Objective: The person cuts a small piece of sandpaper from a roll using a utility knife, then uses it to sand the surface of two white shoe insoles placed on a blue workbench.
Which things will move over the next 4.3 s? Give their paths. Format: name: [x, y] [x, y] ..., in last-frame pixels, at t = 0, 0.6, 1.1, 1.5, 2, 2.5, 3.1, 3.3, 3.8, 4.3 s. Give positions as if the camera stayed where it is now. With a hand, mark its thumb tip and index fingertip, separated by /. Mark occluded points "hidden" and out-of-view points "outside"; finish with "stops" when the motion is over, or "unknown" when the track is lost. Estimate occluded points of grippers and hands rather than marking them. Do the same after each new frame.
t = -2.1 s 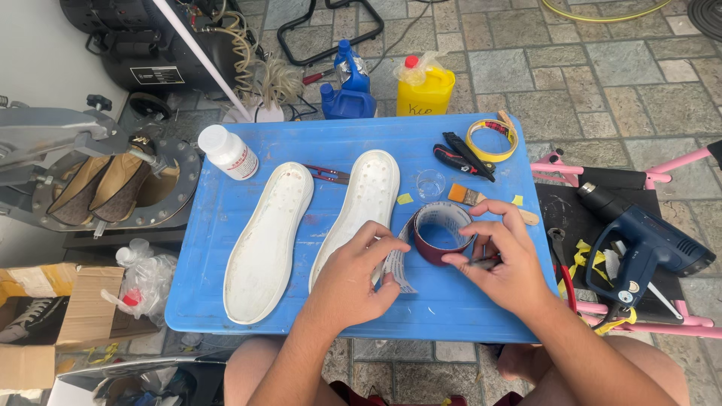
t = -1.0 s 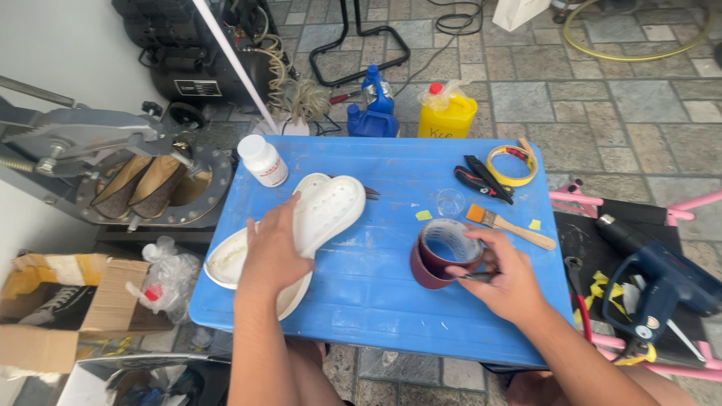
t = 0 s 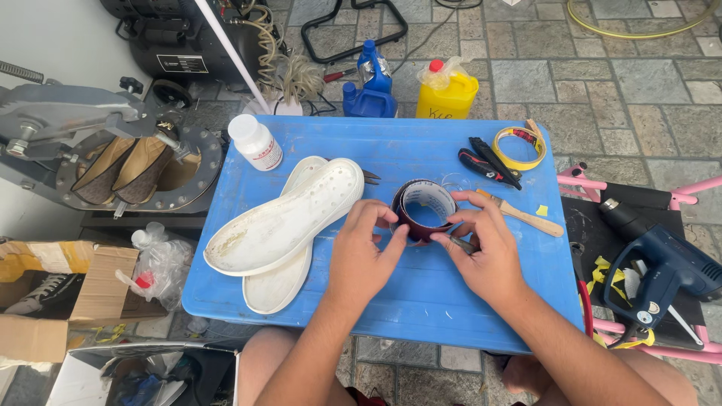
maroon sandpaper roll: [425, 211] [411, 202] [412, 210] [412, 201] [416, 198] [416, 206] [416, 208] stops
slim gray utility knife: [460, 242] [450, 251] [437, 251] [432, 239] [423, 237] [400, 234] [391, 227] stops
left hand: [406, 231]/[394, 216] [379, 228]/[373, 209] [428, 260]/[387, 198] [426, 254]/[382, 190] [375, 228]/[370, 205] [372, 216]/[364, 202] [370, 216]/[364, 210] [371, 217]/[366, 212] [368, 217]/[365, 214] [374, 220]/[370, 216]
right hand: [438, 239]/[454, 219] [434, 248]/[442, 230] [421, 258]/[408, 235] [442, 255]/[431, 235] [421, 252]/[416, 223] [399, 251]/[404, 225] [396, 251]/[401, 230] [396, 249]/[399, 232] [397, 250]/[400, 235] [402, 253]/[401, 233]

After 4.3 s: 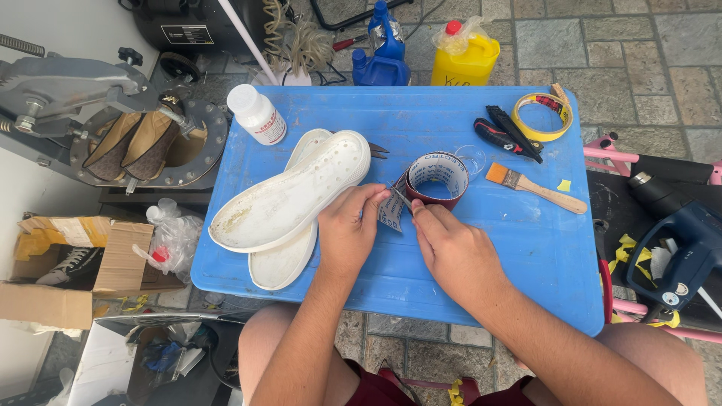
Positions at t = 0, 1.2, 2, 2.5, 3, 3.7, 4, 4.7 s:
maroon sandpaper roll: [435, 182] [439, 181] [447, 177] [447, 175] [448, 176] [446, 178] [443, 179] [451, 184]

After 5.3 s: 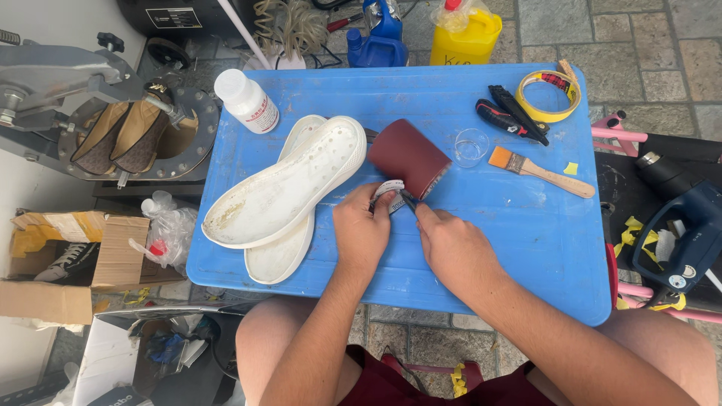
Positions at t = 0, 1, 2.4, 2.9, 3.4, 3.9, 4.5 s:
maroon sandpaper roll: [408, 158] [426, 168] [421, 193] [456, 190] [489, 174] outside [639, 179]
slim gray utility knife: [410, 202] [410, 209] [463, 194] [518, 188] [548, 189] outside [716, 172]
small sandpaper piece: hidden [398, 229] [363, 245] [411, 286] [391, 241] [362, 214] [347, 120]
left hand: [391, 191]/[387, 186] [395, 229]/[402, 212] [414, 246]/[404, 243] [451, 278]/[447, 270] [396, 227]/[419, 222] [369, 202]/[370, 189] [366, 132]/[358, 119]
right hand: [421, 224]/[424, 216] [425, 233]/[428, 224] [447, 210]/[455, 195] [481, 204]/[501, 169] [503, 200]/[530, 167] outside [684, 186]/[721, 170]

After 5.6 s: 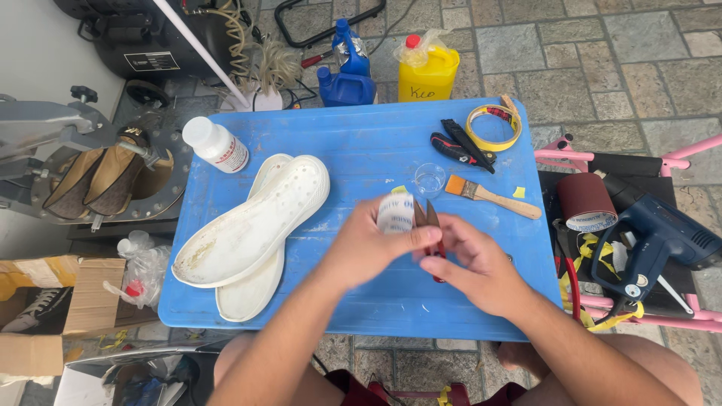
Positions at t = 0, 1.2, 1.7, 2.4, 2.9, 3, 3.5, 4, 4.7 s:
small sandpaper piece: [396, 214] [361, 208] [358, 207] [368, 213] [368, 213] [368, 212] [378, 217] [378, 219] [387, 226]
red thread snips: [430, 235] [427, 243] [415, 248] [413, 257] [409, 247] [409, 246] [417, 248] [414, 242] [417, 241]
left hand: [433, 236]/[429, 226] [383, 232]/[362, 191] [379, 229]/[351, 184] [389, 234]/[361, 186] [388, 234]/[360, 187] [388, 234]/[360, 187] [399, 241]/[372, 191] [399, 241]/[373, 193] [407, 249]/[382, 199]
right hand: [429, 262]/[421, 217] [413, 260]/[404, 236] [420, 254]/[393, 251] [414, 254]/[392, 254] [414, 254]/[395, 259] [415, 253]/[396, 259] [419, 251]/[405, 253] stops

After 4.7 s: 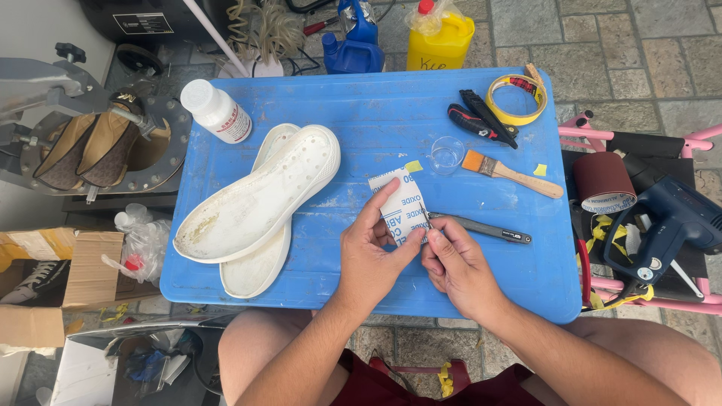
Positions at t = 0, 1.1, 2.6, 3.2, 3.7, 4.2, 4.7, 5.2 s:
small sandpaper piece: [402, 208] [421, 218] [426, 232] [407, 220] [426, 232] [422, 237] [425, 232] [427, 231]
red thread snips: [429, 224] [440, 214] [443, 208] [562, 168] [467, 223] [480, 204] [468, 218] [470, 211]
left hand: [421, 232]/[397, 179] [437, 250]/[423, 197] [445, 263]/[432, 217] [413, 241]/[384, 181] [427, 242]/[425, 219] [409, 235]/[419, 226] [411, 231]/[405, 207] [412, 237]/[418, 211]
right hand: [436, 235]/[420, 238] [445, 222]/[430, 217] [449, 219]/[441, 228] [556, 160]/[560, 139] [443, 240]/[441, 228] [455, 224]/[443, 212] [442, 241]/[438, 216] [447, 234]/[442, 223]

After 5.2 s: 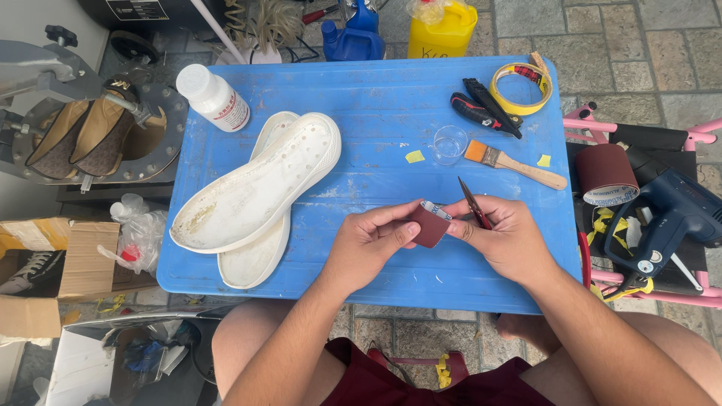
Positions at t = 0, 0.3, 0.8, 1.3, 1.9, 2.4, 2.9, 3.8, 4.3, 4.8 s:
small sandpaper piece: [429, 223] [426, 223] [425, 224] [427, 225] [424, 223] [426, 228] [423, 226] [408, 197] [399, 203] [412, 212]
red thread snips: [473, 204] [471, 206] [472, 201] [474, 198] [474, 200] [473, 204] [467, 208] [492, 277] [466, 291] hidden
left hand: [414, 229]/[420, 203] [410, 222]/[414, 202] [411, 224]/[415, 205] [412, 228]/[420, 208] [412, 224]/[416, 206] [415, 227]/[420, 215] [412, 218]/[413, 215] [406, 210]/[399, 178] [399, 212]/[390, 193] [410, 224]/[413, 192]
right hand: [449, 226]/[444, 215] [447, 227]/[438, 215] [454, 217]/[441, 216] [456, 215]/[443, 217] [453, 218]/[444, 214] [444, 225]/[441, 220] [437, 229]/[441, 224] [502, 284]/[467, 265] [469, 303]/[448, 279] [452, 238]/[443, 221]

